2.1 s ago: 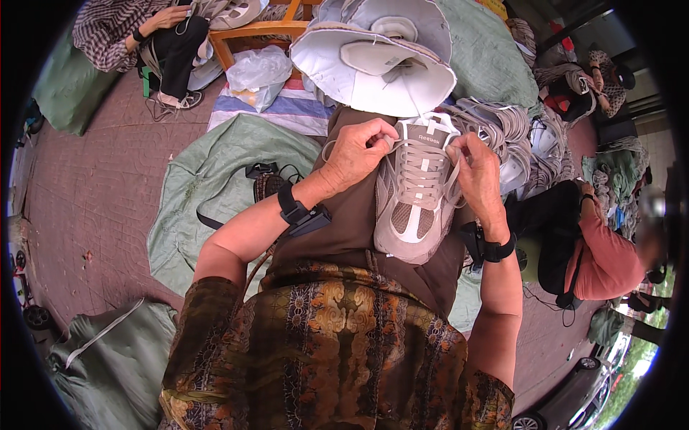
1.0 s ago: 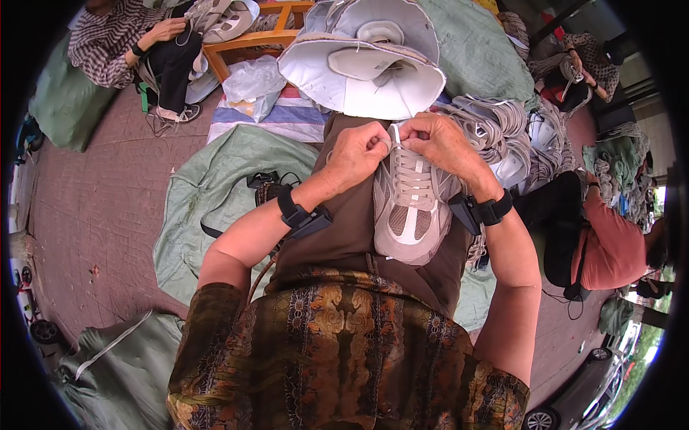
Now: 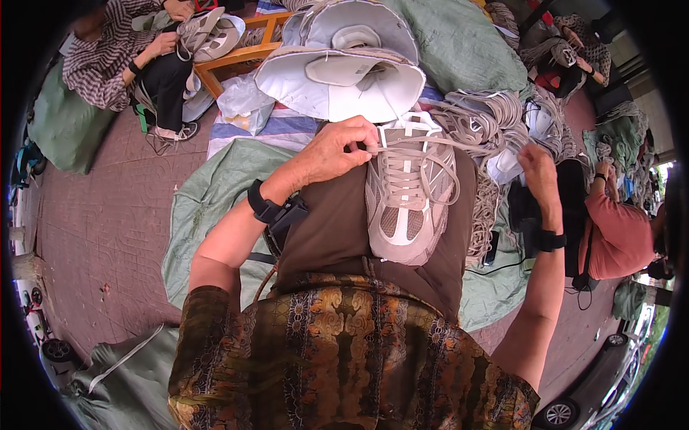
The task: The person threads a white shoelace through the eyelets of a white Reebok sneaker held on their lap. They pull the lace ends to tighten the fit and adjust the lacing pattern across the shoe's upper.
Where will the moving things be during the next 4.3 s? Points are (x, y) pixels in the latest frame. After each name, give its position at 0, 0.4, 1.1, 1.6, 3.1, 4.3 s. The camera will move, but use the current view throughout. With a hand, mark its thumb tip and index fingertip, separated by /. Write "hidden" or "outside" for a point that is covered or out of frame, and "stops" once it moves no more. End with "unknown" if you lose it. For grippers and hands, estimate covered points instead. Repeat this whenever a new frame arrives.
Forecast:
left hand: (367, 157)/(370, 151) (374, 155)/(379, 151) (362, 172)/(375, 167) (369, 159)/(378, 157) (372, 143)/(368, 154) (397, 139)/(401, 137)
right hand: (520, 158)/(523, 154) (426, 137)/(427, 128) (424, 138)/(434, 146) (452, 127)/(440, 139) (444, 125)/(454, 152) (421, 143)/(425, 141)

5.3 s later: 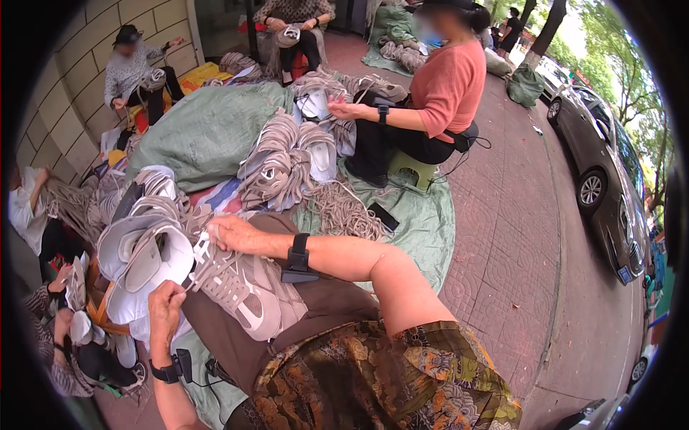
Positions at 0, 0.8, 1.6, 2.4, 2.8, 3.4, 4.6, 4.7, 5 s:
left hand: (183, 296)/(181, 294) (168, 347)/(168, 346) (198, 306)/(196, 308) (209, 291)/(207, 281) (211, 295)/(209, 291) (203, 294)/(205, 289) (203, 291)/(201, 277) (203, 290)/(201, 276) (203, 295)/(201, 287)
right hand: (212, 227)/(215, 240) (222, 246)/(225, 241) (231, 256)/(222, 253) (234, 252)/(222, 246) (234, 262)/(222, 258) (235, 257)/(231, 251) (228, 272)/(219, 267) stops

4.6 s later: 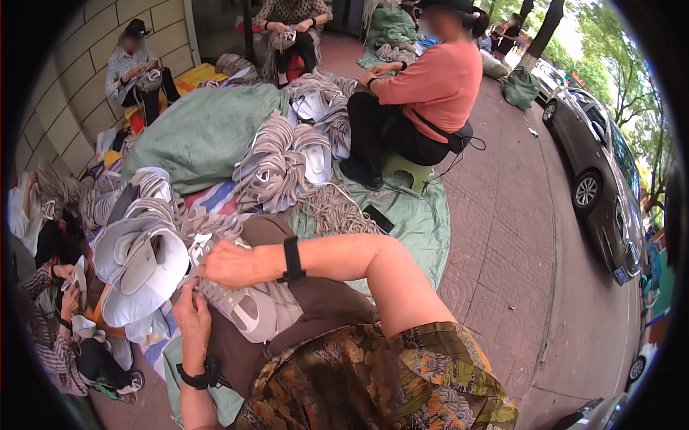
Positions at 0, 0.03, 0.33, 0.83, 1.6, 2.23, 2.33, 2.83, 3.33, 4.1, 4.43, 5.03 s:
grey and white Reebok sneaker upper: (245, 298) (245, 298) (244, 300) (244, 302) (236, 296) stops
left hand: (197, 295)/(195, 281) (197, 294)/(194, 280) (197, 300)/(195, 291) (203, 298)/(200, 301) (202, 300)/(202, 297) (207, 299)/(209, 294) (206, 298)/(207, 295) (198, 297)/(198, 290) (187, 290)/(188, 281) (201, 288)/(201, 283) stops
right hand: (221, 276)/(212, 270) (220, 277)/(211, 272) (220, 278)/(213, 272) (223, 282)/(220, 277) (228, 268)/(225, 262) (235, 268)/(227, 264) (236, 272)/(228, 267) (221, 266)/(215, 265) (213, 254)/(212, 253) (228, 261)/(216, 266) (228, 253)/(217, 255) (224, 255)/(211, 254)

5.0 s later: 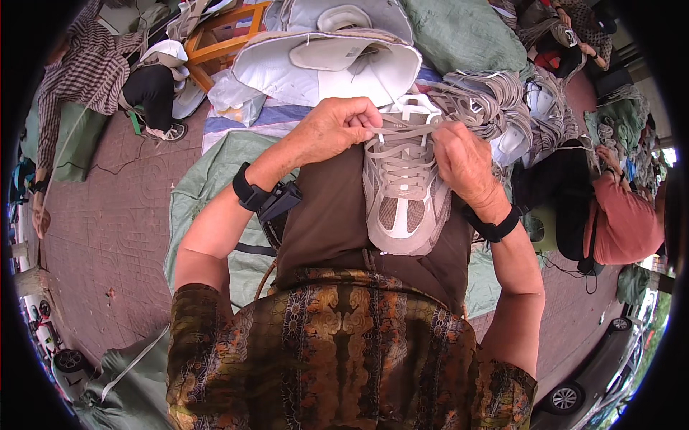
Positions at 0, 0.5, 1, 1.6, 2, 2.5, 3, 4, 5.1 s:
left hand: (372, 133)/(378, 129) (372, 130)/(380, 122) (381, 124)/(388, 114) (378, 142)/(377, 141) (383, 152)/(382, 151) (373, 142)/(383, 130) (360, 142)/(375, 125) (368, 122)/(379, 112) (374, 126)/(378, 117)
right hand: (439, 140)/(435, 129) (444, 144)/(438, 130) (443, 137)/(444, 130) (442, 144)/(443, 132) (441, 147)/(446, 140) (447, 156)/(447, 135) (450, 141)/(445, 128) (458, 134)/(452, 117) (446, 145)/(445, 136)

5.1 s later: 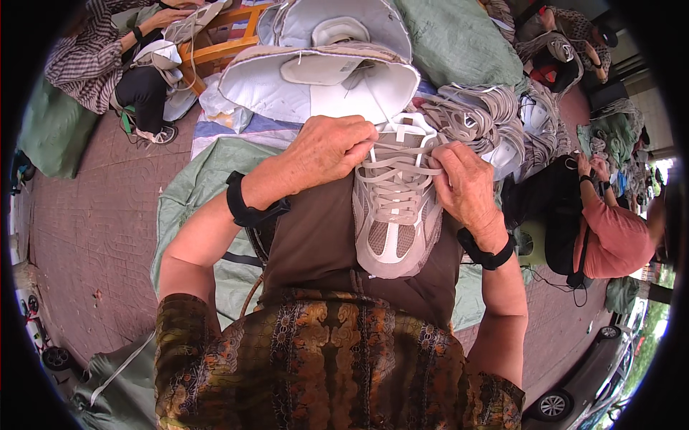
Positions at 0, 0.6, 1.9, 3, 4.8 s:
left hand: (366, 146)/(370, 136) (362, 162)/(359, 174) (347, 158)/(339, 166) (353, 148)/(364, 135) (347, 159)/(358, 155)
right hand: (439, 166)/(439, 157) (429, 158)/(435, 161) (440, 163)/(441, 166) (445, 150)/(443, 140) (464, 153)/(454, 142)

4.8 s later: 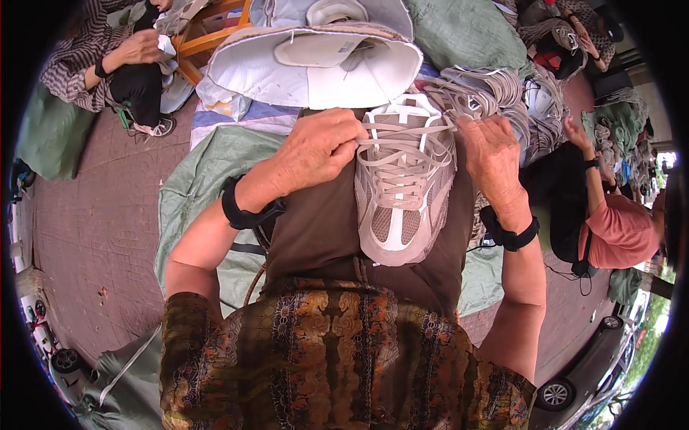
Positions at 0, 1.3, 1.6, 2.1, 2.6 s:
left hand: (347, 142)/(359, 138) (332, 147)/(347, 138) (347, 123)/(357, 112) (379, 130)/(377, 137) (362, 128)/(357, 138)
right hand: (470, 135)/(459, 124) (463, 157)/(461, 138) (445, 151)/(441, 136) (436, 136)/(440, 138) (431, 139)/(439, 140)

